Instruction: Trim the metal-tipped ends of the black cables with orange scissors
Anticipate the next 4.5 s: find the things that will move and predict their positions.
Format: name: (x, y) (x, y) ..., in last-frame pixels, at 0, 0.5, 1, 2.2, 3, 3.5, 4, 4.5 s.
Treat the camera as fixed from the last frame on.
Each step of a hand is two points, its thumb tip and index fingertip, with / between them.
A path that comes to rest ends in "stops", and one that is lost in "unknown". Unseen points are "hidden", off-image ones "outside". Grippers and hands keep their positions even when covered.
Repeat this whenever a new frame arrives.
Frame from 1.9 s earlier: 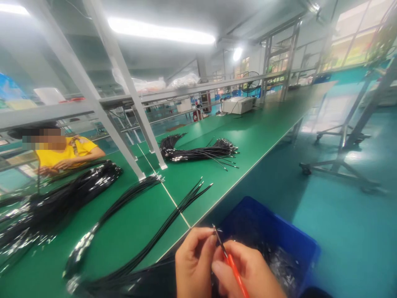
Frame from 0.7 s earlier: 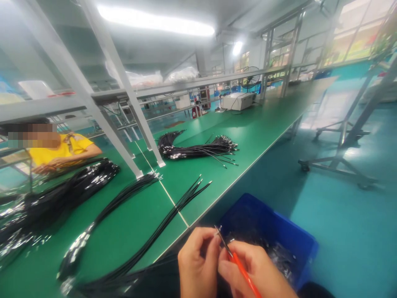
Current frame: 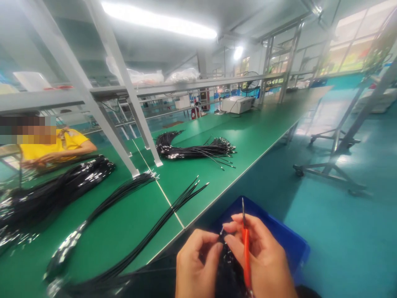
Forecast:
orange-handled scissors: (246, 238) (242, 241) (245, 237) (240, 266) (256, 259) (271, 234) (266, 225) (264, 221)
black metal-tipped cable: (221, 235) (223, 242) (222, 241) (212, 239) (213, 238) (246, 252) hidden hidden
black metal-tipped cable: hidden hidden hidden hidden hidden hidden (173, 213) (164, 199)
left hand: (219, 241)/(222, 244) (225, 245)/(224, 251) (224, 246)/(222, 252) (212, 244)/(213, 250) (213, 245)/(214, 249) (233, 249)/(240, 251) (167, 215)/(164, 215) (160, 205)/(160, 206)
right hand: (227, 232)/(233, 222) (222, 239)/(232, 225) (226, 232)/(233, 218) (240, 276)/(223, 285) (260, 265)/(239, 264) (258, 218)/(252, 219) (252, 220)/(249, 218) (245, 222)/(244, 214)

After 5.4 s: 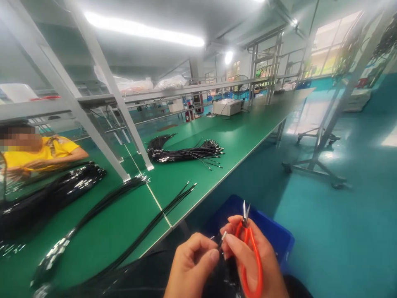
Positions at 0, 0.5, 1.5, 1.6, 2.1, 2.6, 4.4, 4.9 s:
orange-handled scissors: (247, 237) (239, 238) (228, 235) (227, 235) (226, 233) (230, 239) (212, 256) (214, 258)
black metal-tipped cable: (221, 241) (216, 241) (207, 236) (207, 236) (200, 234) (201, 234) (197, 230) (201, 234)
left hand: (220, 248)/(216, 257) (217, 244)/(217, 251) (197, 235)/(203, 228) (197, 236)/(207, 231) (203, 241)/(205, 249) (204, 238)/(201, 250) (196, 234)/(199, 236) (198, 236)/(202, 241)
right hand: (226, 231)/(231, 222) (222, 234)/(223, 228) (212, 232)/(216, 227) (211, 233)/(216, 226) (209, 226)/(210, 223) (208, 227)/(214, 222) (191, 257)/(202, 271) (193, 266)/(205, 272)

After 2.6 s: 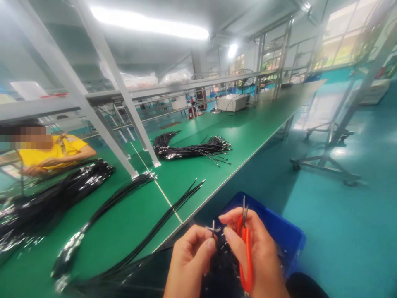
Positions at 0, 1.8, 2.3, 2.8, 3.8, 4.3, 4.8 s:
orange-handled scissors: (246, 237) (227, 253) (229, 255) (234, 247) (244, 232) (245, 253) (249, 238)
black metal-tipped cable: (214, 231) (209, 227) (213, 231) (213, 228) (214, 232) (217, 231) (224, 237)
left hand: (218, 235)/(214, 247) (208, 231)/(211, 233) (210, 233)/(215, 238) (213, 231)/(216, 236) (219, 239)/(213, 246) (218, 241)/(213, 245) (222, 239)/(225, 250)
right hand: (222, 224)/(227, 219) (206, 254)/(218, 268) (207, 262)/(219, 269) unknown

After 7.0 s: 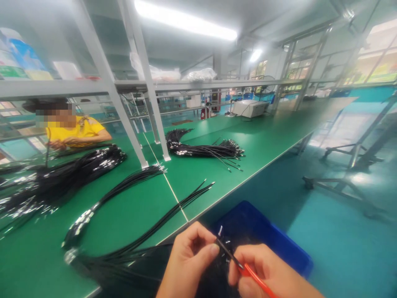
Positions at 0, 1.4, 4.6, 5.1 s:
orange-handled scissors: (246, 269) (249, 251) hidden hidden
black metal-tipped cable: (218, 237) (228, 243) (216, 237) (222, 240)
left hand: (220, 245)/(213, 246) (226, 243)/(229, 259) (217, 245)/(214, 251) (222, 249)/(217, 251)
right hand: (232, 288)/(234, 286) (229, 233)/(236, 230) unknown

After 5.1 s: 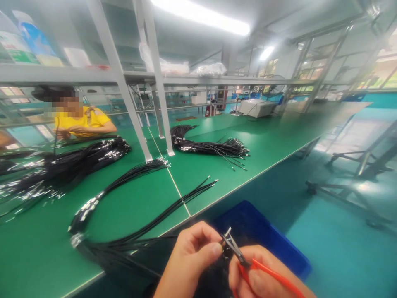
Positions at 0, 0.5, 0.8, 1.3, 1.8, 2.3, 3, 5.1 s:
orange-handled scissors: hidden hidden (254, 260) (261, 243) (262, 245) (247, 243) (255, 245) hidden
black metal-tipped cable: (225, 237) (222, 234) (217, 233) (227, 238) (233, 244) (234, 243) (235, 240) (228, 237)
left hand: (225, 245)/(220, 247) (222, 239)/(219, 245) (217, 240)/(216, 252) (224, 244)/(220, 250) (238, 257)/(231, 259) (235, 253)/(228, 258) (236, 250)/(225, 253) (226, 243)/(226, 250)

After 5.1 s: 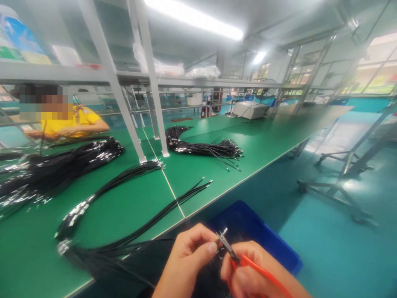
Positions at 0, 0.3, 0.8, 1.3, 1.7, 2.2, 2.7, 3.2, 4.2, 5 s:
orange-handled scissors: hidden (245, 279) (270, 248) (273, 234) (274, 231) (261, 244) (258, 244) (244, 244) (241, 240) (245, 236)
black metal-tipped cable: hidden hidden hidden (179, 202) (183, 195) (230, 236) (228, 241) (224, 237) (219, 232) (217, 233)
left hand: (219, 243)/(220, 250) (216, 241)/(216, 246) (219, 240)/(228, 245) (173, 208)/(175, 210) (176, 200)/(179, 198) (221, 236)/(225, 240) (222, 244)/(223, 254) (227, 235)/(222, 240) (210, 228)/(213, 225) (215, 237)/(214, 246)

